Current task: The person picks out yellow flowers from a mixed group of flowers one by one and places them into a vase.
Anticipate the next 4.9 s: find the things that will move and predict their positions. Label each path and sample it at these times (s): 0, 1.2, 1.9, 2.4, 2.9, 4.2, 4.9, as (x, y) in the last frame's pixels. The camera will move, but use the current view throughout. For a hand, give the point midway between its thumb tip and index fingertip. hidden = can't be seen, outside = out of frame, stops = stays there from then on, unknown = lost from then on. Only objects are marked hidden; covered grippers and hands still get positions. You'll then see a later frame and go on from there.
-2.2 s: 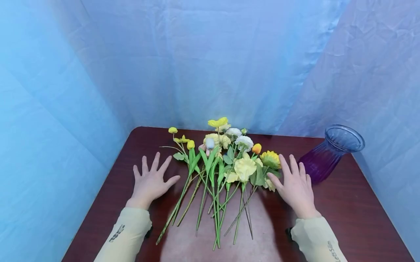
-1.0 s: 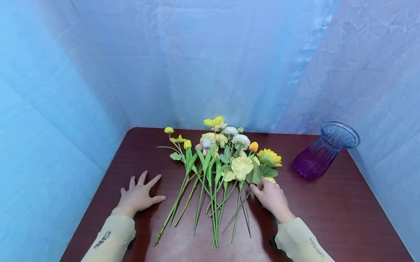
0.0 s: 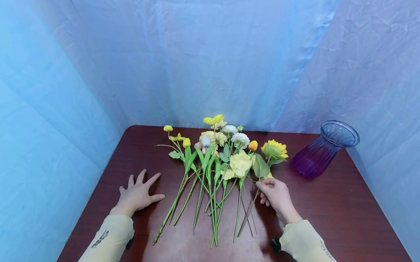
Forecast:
yellow sunflower: (267, 164) (303, 100) (287, 89) (342, 79) (359, 107) (363, 113) (363, 113)
right hand: (259, 184) (293, 138) (308, 103) (331, 115) (347, 129) (267, 178) (247, 194)

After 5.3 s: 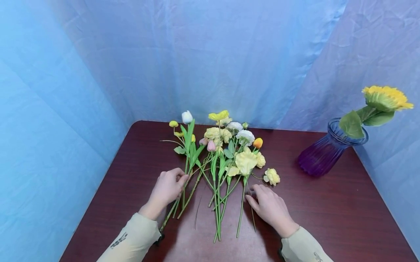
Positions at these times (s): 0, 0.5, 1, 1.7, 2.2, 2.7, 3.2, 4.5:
pale blue tulip: (187, 153) (160, 149) (136, 155) (130, 160) stops
large pale yellow flower: (245, 165) (245, 165) (245, 165) (245, 166) (249, 163) (261, 140) (287, 114) (331, 124)
left hand: (189, 178) (161, 174) (136, 180) (129, 177) (168, 175) (171, 180) (171, 180) unknown
right hand: (249, 194) (250, 196) (251, 197) (251, 197) (257, 189) (278, 158) (309, 124) (346, 131)

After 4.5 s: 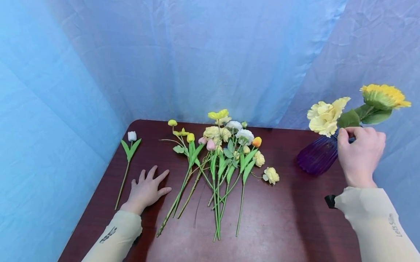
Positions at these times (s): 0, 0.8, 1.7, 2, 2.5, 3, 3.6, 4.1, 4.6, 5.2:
orange-yellow tulip: (243, 162) (243, 162) (243, 162) (243, 162) (248, 166) (254, 162) (270, 142) (267, 126) (298, 107) (353, 97)
right hand: (345, 130) (277, 160) (240, 181) (233, 188) (245, 189) (255, 179) (274, 157) (281, 138) (324, 115) (354, 113)

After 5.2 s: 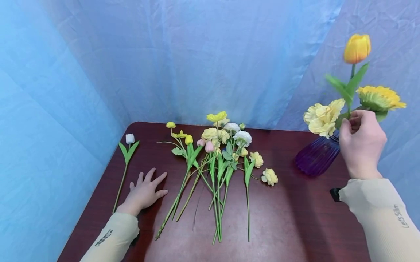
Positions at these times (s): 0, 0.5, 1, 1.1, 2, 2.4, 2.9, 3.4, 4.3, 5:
orange-yellow tulip: (349, 98) (358, 98) (336, 96) stops
cream tulip: (247, 180) (247, 180) (247, 180) (247, 180) (247, 180) (247, 178) (249, 177) (255, 175) (266, 158) (262, 147)
right hand: (351, 114) (350, 120) (347, 122) (339, 124) (254, 179) (249, 190) (251, 189) (258, 185) (271, 167) (279, 146)

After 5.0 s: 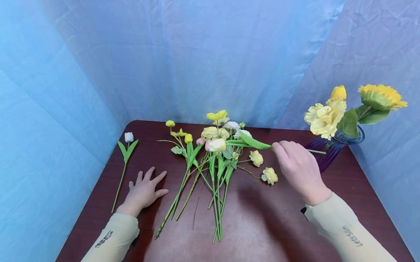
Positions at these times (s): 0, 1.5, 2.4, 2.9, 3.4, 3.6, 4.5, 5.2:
cream tulip: (264, 146) (385, 111) (376, 108) (359, 109) (350, 117) stops
right hand: (280, 146) (379, 113) (363, 122) (360, 134) (359, 129) (359, 132) (282, 158) (247, 191)

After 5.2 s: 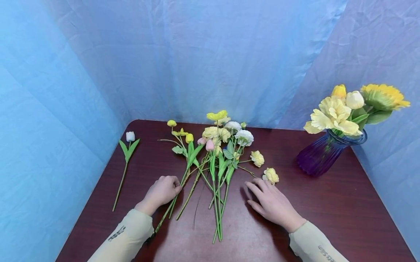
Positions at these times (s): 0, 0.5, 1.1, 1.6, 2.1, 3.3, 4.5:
pink tulip: (190, 165) (188, 161) (178, 152) (153, 152) (135, 156) (141, 162) (141, 162)
yellow poppy branch: (189, 172) (189, 172) (189, 172) (189, 172) (189, 172) (189, 172) (180, 151)
left hand: (181, 187) (183, 184) (174, 176) (148, 175) (132, 179) (166, 180) (173, 181)
right hand: (248, 191) (245, 196) (245, 198) (244, 199) (243, 201) unknown

